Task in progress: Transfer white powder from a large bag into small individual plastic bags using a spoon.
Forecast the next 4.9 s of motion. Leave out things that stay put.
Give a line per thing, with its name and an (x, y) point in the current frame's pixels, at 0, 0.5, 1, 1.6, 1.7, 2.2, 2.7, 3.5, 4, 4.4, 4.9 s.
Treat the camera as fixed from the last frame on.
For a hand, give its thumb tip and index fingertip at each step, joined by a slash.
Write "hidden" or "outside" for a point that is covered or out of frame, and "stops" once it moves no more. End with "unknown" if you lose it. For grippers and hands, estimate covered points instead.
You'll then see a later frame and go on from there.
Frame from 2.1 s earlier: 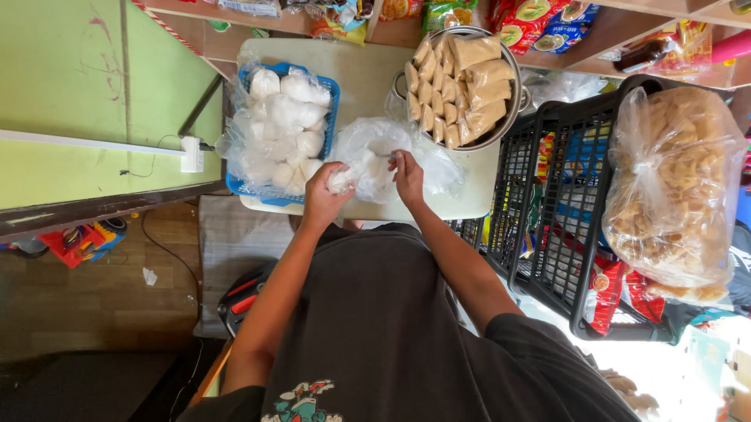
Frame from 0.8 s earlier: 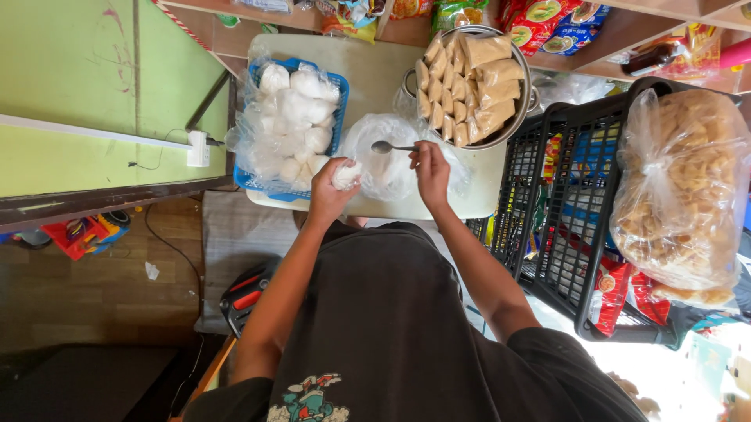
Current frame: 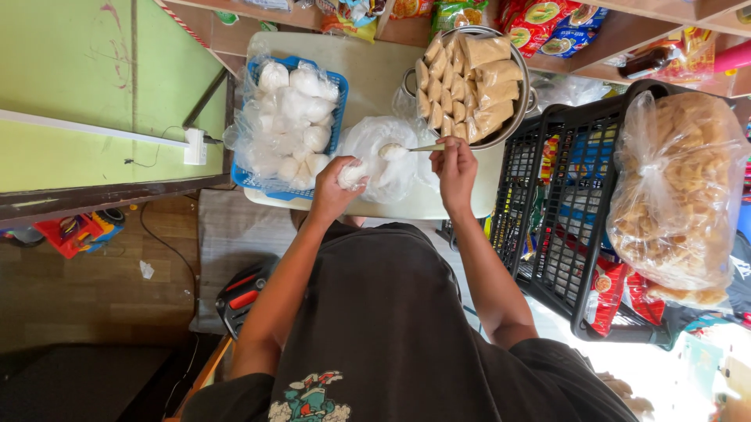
metal spoon: (414, 149) (385, 158) (381, 162) (414, 148) (410, 148) (412, 139) (398, 150) (416, 146) (413, 153) (429, 170) (431, 173)
small plastic bag of white powder: (351, 176) (351, 175) (340, 176) (353, 173) (355, 172) (347, 168) (343, 171) (362, 167) (363, 159) (366, 150) (369, 148)
left hand: (365, 184)/(357, 161) (365, 179)/(353, 159) (356, 180)/(344, 163) (366, 180)/(358, 159) (369, 179)/(360, 158) (359, 178)/(350, 156) (359, 177)/(348, 158) (374, 177)/(368, 152) (380, 166)/(373, 148) (379, 146)/(386, 147) (373, 132)/(384, 127)
right hand: (451, 140)/(439, 144) (426, 154)/(415, 155) (396, 158)/(387, 158) (455, 137)/(440, 141) (452, 133)/(437, 138) (450, 137)/(438, 138) (410, 151)/(405, 148) (459, 132)/(444, 137) (448, 163)/(438, 160) (459, 181)/(447, 177) (455, 183)/(446, 179)

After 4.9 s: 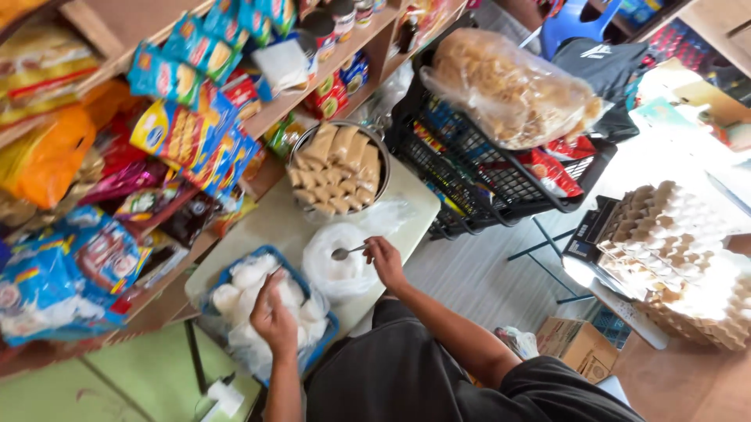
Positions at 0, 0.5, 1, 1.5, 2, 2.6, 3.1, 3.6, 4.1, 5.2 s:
metal spoon: (351, 251) (322, 270) hidden hidden hidden hidden hidden hidden hidden (312, 282)
small plastic bag of white powder: (282, 298) (286, 296) (336, 262) (328, 275) (330, 276) (332, 274) (327, 269) (304, 295) (281, 301) (236, 338)
left hand: (273, 287)/(278, 274) (251, 298)/(263, 273) (315, 260)/(311, 235) (310, 262)/(302, 238) (327, 262)/(319, 257) (318, 266)/(313, 264) (314, 261)/(317, 250) (281, 289)/(283, 281) (328, 288)/(271, 289) (250, 332)/(223, 330)
right hand: (371, 241)/(364, 243) (336, 270)/(329, 272) (333, 263)/(321, 242) (328, 262)/(328, 257) (336, 268)/(344, 255) (343, 264)/(358, 248) (334, 255)/(348, 242) (312, 286)/(309, 278) (286, 324)/(286, 313) (317, 268)/(316, 271)

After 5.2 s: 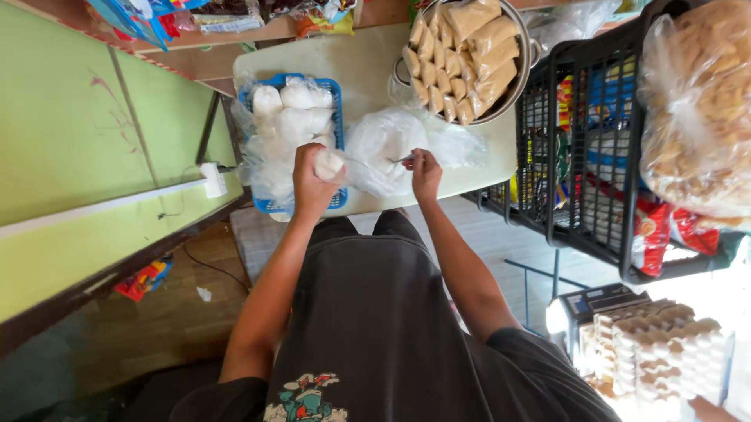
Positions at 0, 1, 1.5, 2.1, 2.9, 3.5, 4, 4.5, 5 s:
metal spoon: (401, 159) (337, 159) (343, 162) (413, 161) (599, 242) outside outside outside outside
small plastic bag of white powder: (330, 164) (326, 156) (336, 168) (313, 131) hidden hidden hidden hidden hidden
left hand: (343, 168)/(324, 149) (337, 171)/(323, 139) (339, 167)/(352, 146) (326, 127)/(325, 129) (586, 236)/(595, 206) outside outside outside outside
right hand: (416, 150)/(411, 152) (347, 160)/(348, 155) (349, 168)/(351, 160) (432, 168)/(427, 165) (606, 272)/(603, 259) outside outside outside outside

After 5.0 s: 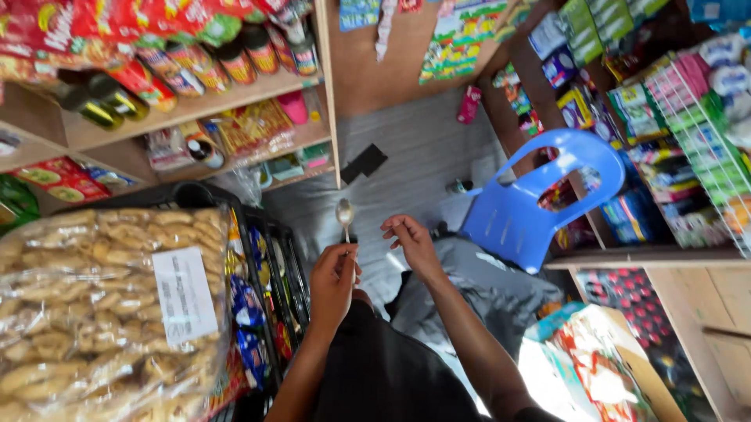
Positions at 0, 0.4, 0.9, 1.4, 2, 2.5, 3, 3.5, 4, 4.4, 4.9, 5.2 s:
metal spoon: (347, 231) (328, 139) (327, 138) (316, 135) (292, 130) (299, 146) (277, 161) (209, 164) (180, 132) (179, 155) (206, 201) (203, 218)
wooden door hung with sachets: (405, 41) (405, 41) outside outside outside outside (409, 67) stops
left hand: (355, 255)/(358, 249) (332, 162)/(335, 157) (327, 155)/(330, 153) (321, 155)/(324, 150) (302, 149)/(305, 143) (310, 170)/(312, 163) (284, 182)/(290, 173) (204, 198)/(208, 188) (164, 186)/(171, 192) (193, 206)/(195, 208) (166, 240)/(177, 249) (154, 255)/(157, 261)
right hand: (395, 223)/(386, 225) (341, 62)/(342, 66) (302, 21)/(313, 28) (315, 1)/(313, 20) (377, 56)/(374, 57) (473, 75)/(472, 78) (304, 179)/(301, 187) (225, 188)/(226, 196) (197, 148)/(197, 156) (200, 161)/(202, 169) (220, 199)/(226, 205) (217, 209)/(225, 216)

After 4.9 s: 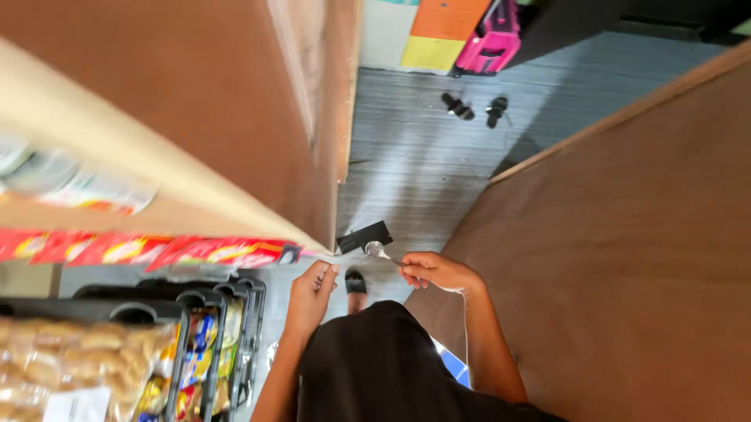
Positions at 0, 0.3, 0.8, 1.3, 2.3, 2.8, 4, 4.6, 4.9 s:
metal spoon: (390, 258) (375, 270) (300, 293) (196, 387) outside outside outside outside outside
left hand: (335, 267)/(332, 278) (319, 277)/(312, 279) (268, 355)/(257, 352) outside outside outside outside outside outside
right hand: (405, 269)/(403, 277) (396, 277)/(394, 286) (324, 312)/(312, 312) (228, 402)/(209, 382) outside outside outside outside outside

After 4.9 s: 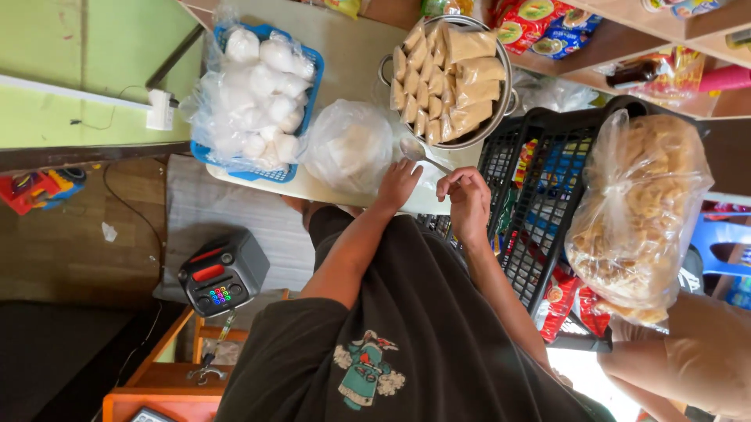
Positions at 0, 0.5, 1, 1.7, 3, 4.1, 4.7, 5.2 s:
metal spoon: (432, 163) (454, 160) (453, 166) (455, 168) (413, 161) (395, 154) (422, 142) (410, 141)
small empty clear plastic bag: (413, 176) (414, 167) (413, 161) (407, 163) (397, 186) (394, 190) (397, 173) (394, 184)
left hand: (414, 180)/(417, 172) (407, 174)/(399, 170) (402, 169)/(393, 160) (401, 167)/(390, 162) (403, 195)/(396, 180) (391, 185)/(379, 155) (377, 173)/(377, 167) (380, 183)/(381, 173)
right hand: (467, 180)/(453, 180) (482, 179)/(469, 179) (471, 183)/(464, 189) (451, 190)/(461, 191) (411, 190)/(420, 185) (394, 193)/(412, 180) (402, 180)/(423, 168) (400, 177)/(415, 167)

